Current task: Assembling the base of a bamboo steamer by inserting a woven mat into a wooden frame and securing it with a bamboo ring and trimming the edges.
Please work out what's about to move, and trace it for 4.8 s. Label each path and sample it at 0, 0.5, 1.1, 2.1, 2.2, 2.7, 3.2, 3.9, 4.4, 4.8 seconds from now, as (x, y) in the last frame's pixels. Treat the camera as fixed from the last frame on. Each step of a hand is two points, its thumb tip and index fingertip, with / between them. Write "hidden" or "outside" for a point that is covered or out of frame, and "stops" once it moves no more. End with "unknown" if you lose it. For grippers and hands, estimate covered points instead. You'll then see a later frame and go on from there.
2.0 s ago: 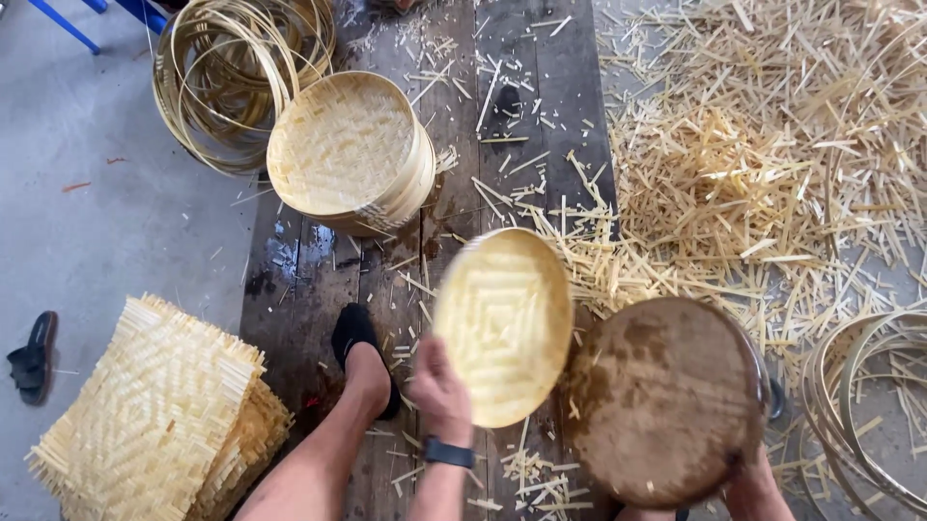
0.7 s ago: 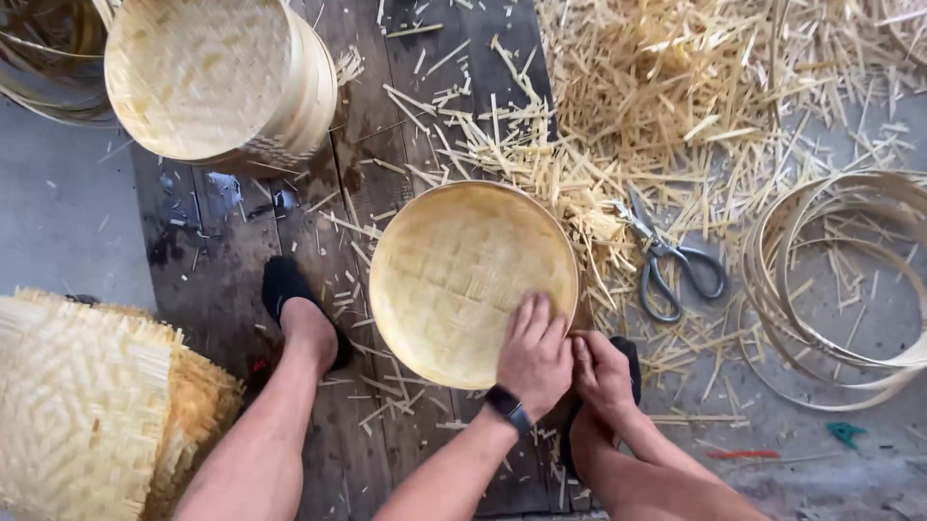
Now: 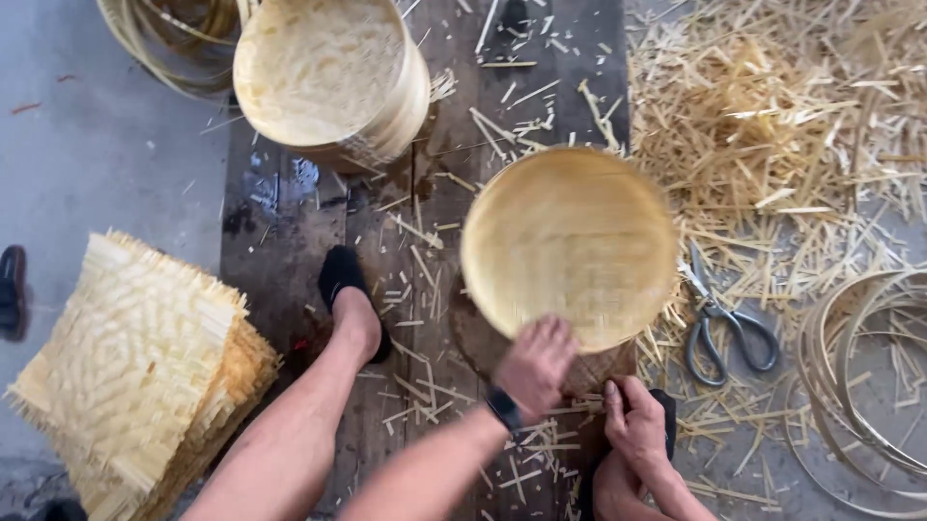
round woven bamboo tray: (569, 249) (260, 40) (290, 73) stops
round wooden mold: (536, 362) (548, 317) (550, 314) (546, 307) (545, 307) (547, 311) (557, 304) hidden hidden hidden
woven bamboo mat: (127, 362) (127, 362) (127, 362) (127, 357) (128, 358) (130, 360) (157, 345) (543, 316) (540, 306) (551, 307)
left hand: (558, 359)/(576, 337) (329, 131)/(338, 105) (323, 217)/(291, 147) (248, 340)/(163, 295) (249, 343)/(160, 303) (216, 366)/(187, 354) (215, 316)/(216, 313) (556, 431)/(556, 405) (458, 308)/(444, 308) (489, 329)/(480, 337)
right hand: (609, 385)/(610, 381) (612, 386)/(615, 384) (611, 384)/(614, 383) (609, 381)/(612, 377) (609, 381)/(611, 376) (614, 386)/(616, 384) (622, 381)/(626, 379) (655, 322)/(635, 327) (613, 320)/(648, 305) (539, 366)/(541, 317)

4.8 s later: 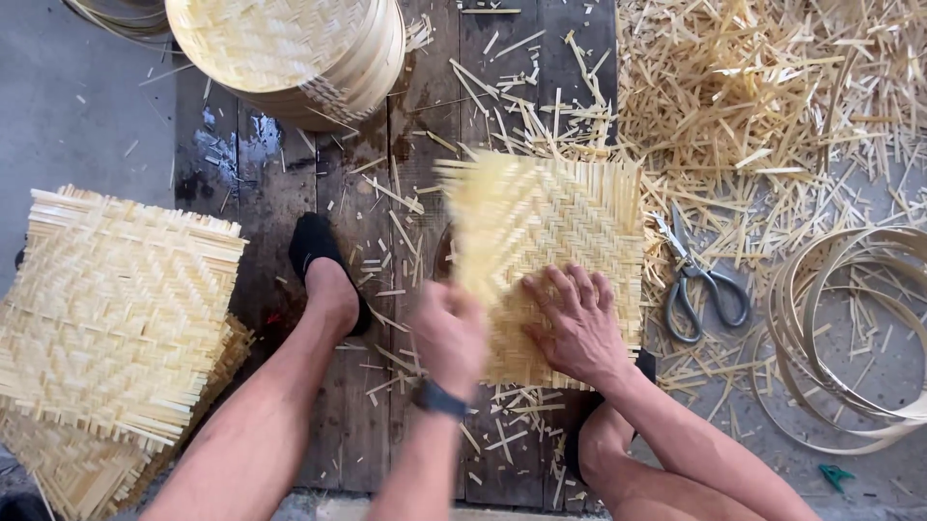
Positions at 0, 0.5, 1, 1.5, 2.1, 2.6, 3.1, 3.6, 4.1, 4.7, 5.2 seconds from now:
woven bamboo mat: (543, 269) (524, 275) (524, 287) (526, 283) (530, 286) (537, 279) stops
thin bamboo ring: hidden hidden hidden (904, 313) outside (679, 158) (550, 213) (562, 205) (566, 218) (554, 299) (558, 265)
left hand: (478, 294)/(469, 303) (434, 286)/(417, 283) (434, 289)/(419, 284) (436, 287)/(420, 280) (442, 289)/(422, 281) (424, 194)/(461, 172) (380, 191)/(413, 199) (387, 213)/(410, 259) (396, 225)/(423, 244) (418, 202)/(433, 227) (427, 176)/(422, 212)
right hand: (529, 331)/(532, 281) (525, 330)/(523, 282) (763, 348)/(822, 333) (844, 363)/(857, 357) (894, 356)/(896, 362) (674, 382)/(665, 342) (725, 123)/(679, 156) (743, 150)/(712, 195) (746, 176)/(708, 216) (700, 197)/(690, 237) (722, 178)/(717, 236)

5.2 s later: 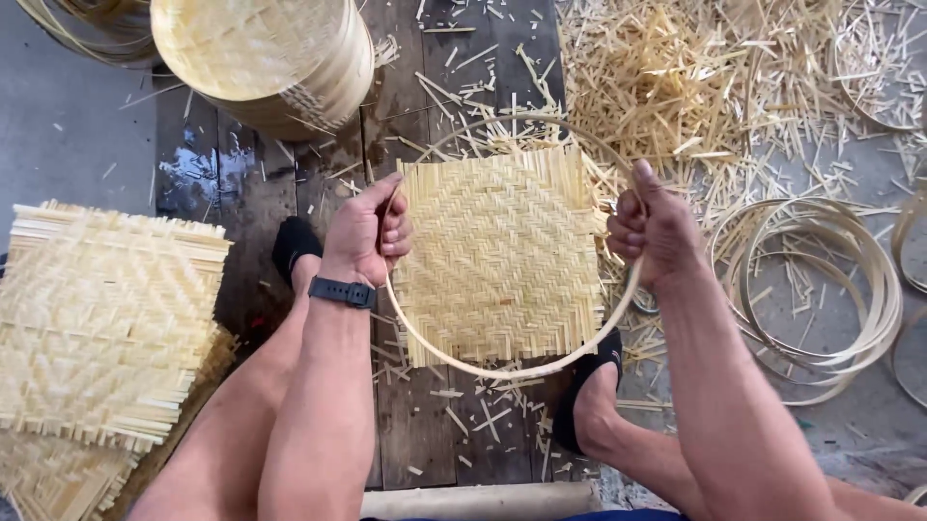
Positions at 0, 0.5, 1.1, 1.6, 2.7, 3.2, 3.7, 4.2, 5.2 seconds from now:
thin bamboo ring: (514, 246) (514, 220) (495, 246) (495, 255) (492, 270) (499, 258) (490, 261) (490, 249) (481, 260)
left hand: (394, 175)/(391, 207) (381, 200)/(398, 197) (408, 258)/(399, 237) (407, 256)/(397, 251) (432, 231)/(420, 211) (493, 175)/(492, 177) (490, 183)/(489, 183) (495, 175)/(480, 201) (447, 177)/(440, 203)
right hand: (642, 161)/(644, 211) (629, 180)/(617, 181) (583, 238)/(590, 225) (578, 241)/(587, 234) (561, 267)/(580, 244) (463, 353)/(456, 306) (496, 224)/(508, 192) (510, 182)/(525, 196) (552, 192)/(555, 220)

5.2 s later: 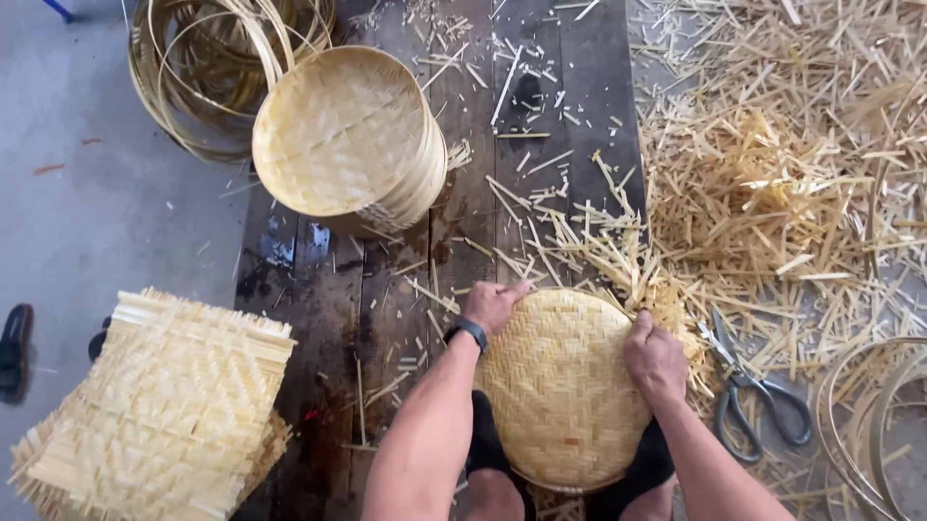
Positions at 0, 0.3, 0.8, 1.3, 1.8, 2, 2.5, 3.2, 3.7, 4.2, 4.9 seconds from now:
round wooden mold: hidden hidden hidden hidden (604, 392) (577, 416) (567, 406) (569, 395) (570, 398) (567, 391) (574, 397)
woven bamboo mat: (562, 386) (571, 375) (571, 375) (566, 388) (601, 388) (577, 413) (566, 409) (567, 394) (568, 398) (566, 394) (573, 396)
thin bamboo ring: (562, 391) (573, 381) (573, 381) (567, 392) (605, 393) (578, 417) (568, 407) (570, 395) (570, 398) (568, 391) (575, 397)
large metal scissors: (744, 385) (744, 385) (744, 385) (744, 385) (744, 385) (744, 385) (724, 397) (679, 379) (688, 392) (697, 392) (662, 367)
left hand: (526, 282)/(517, 306) (486, 295)/(478, 291) (471, 323)/(468, 331) (468, 333)/(478, 365) (486, 333)/(517, 334) (505, 352)/(481, 338) (611, 373)/(541, 334) (614, 422)/(579, 348) (592, 450)/(606, 364) (586, 439)/(601, 371) (623, 445)/(595, 358)
right hand: (643, 310)/(643, 334) (686, 329)/(695, 330) (785, 412)/(789, 404) (674, 360)/(654, 374) (735, 380)/(692, 378) (718, 410)/(716, 394) (729, 445)/(748, 433) (703, 403)/(720, 390) (712, 409)/(719, 396) (715, 407)/(731, 403) (692, 407)/(704, 378)

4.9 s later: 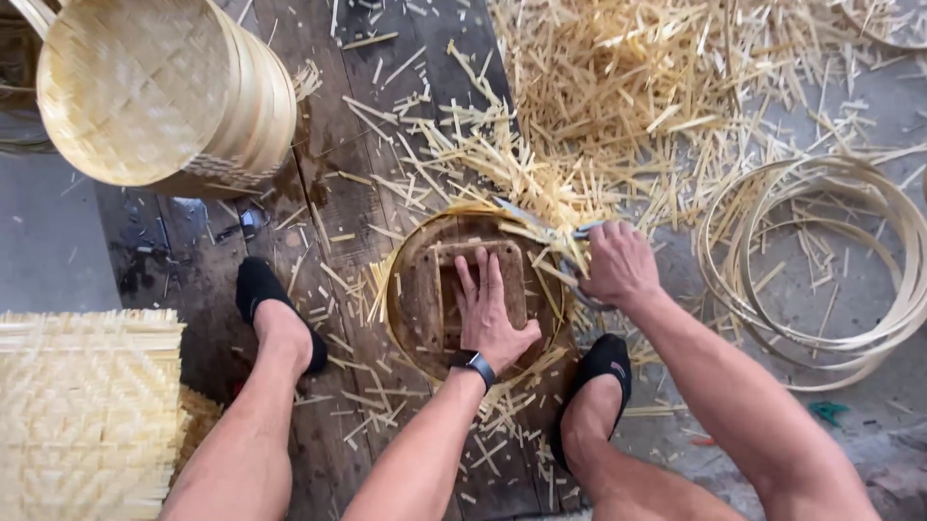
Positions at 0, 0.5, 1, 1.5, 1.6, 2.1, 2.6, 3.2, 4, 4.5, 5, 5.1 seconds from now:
large metal scissors: (565, 246) (565, 249) (576, 257) (577, 261) (594, 261) (611, 251) (591, 268) (564, 245) (596, 260) (590, 258) (593, 266) (578, 261)
left hand: (531, 328)/(485, 257) (504, 350)/(498, 268) (488, 354)/(512, 299) (535, 321)/(475, 269) (531, 332)/(480, 271) (508, 361)/(491, 286) (503, 368)/(493, 292) (481, 378)/(500, 309) (518, 339)/(487, 269) (502, 356)/(500, 282) (480, 361)/(512, 300) (488, 361)/(513, 299)
right hand: (596, 275)/(603, 246) (574, 268)/(600, 248) (594, 269)/(608, 247) (596, 274)/(611, 261) (606, 274)/(628, 270) (622, 267)/(639, 266) (596, 286)/(626, 256) (581, 266)/(601, 244) (612, 288)/(627, 271) (608, 276)/(622, 262) (611, 277)/(628, 265) (588, 275)/(613, 252)

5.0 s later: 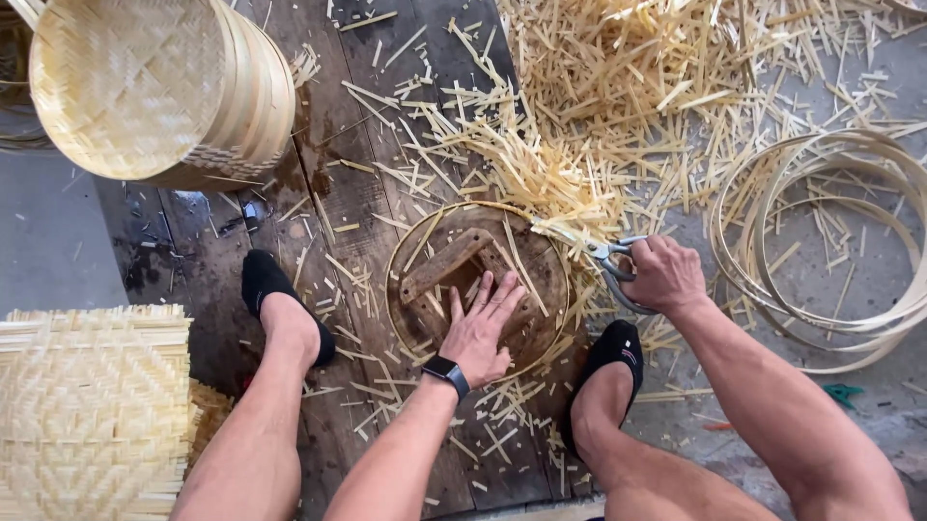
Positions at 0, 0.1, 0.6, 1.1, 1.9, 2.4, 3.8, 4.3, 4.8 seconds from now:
round wooden mold: (479, 289) (478, 297) (479, 297) (477, 301) (478, 302) (480, 299) (476, 308) (483, 308) (492, 297)
woven bamboo mat: (479, 289) (478, 297) (479, 297) (477, 301) (478, 302) (480, 299) (476, 308) (483, 308) (492, 297)
thin bamboo ring: (479, 289) (478, 297) (479, 297) (477, 301) (478, 302) (480, 299) (476, 308) (483, 308) (492, 297)
large metal scissors: (603, 255) (587, 249) (583, 246) (596, 256) (666, 150) (637, 159) (695, 252) stops
left hand: (487, 351)/(519, 290) (495, 350)/(520, 288) (478, 355)/(519, 314) (485, 364)/(509, 340) (487, 364)/(511, 343) (498, 358)/(513, 337) (410, 255)/(408, 255) (411, 257)/(406, 259) (407, 309)/(405, 313)
right hand: (620, 265)/(638, 253) (597, 263)/(623, 240) (588, 268)/(620, 240) (618, 269)/(628, 269) (651, 186)/(672, 197) (611, 206)/(624, 206) (620, 276)/(609, 282) (565, 329)/(578, 323) (572, 305)/(583, 304)

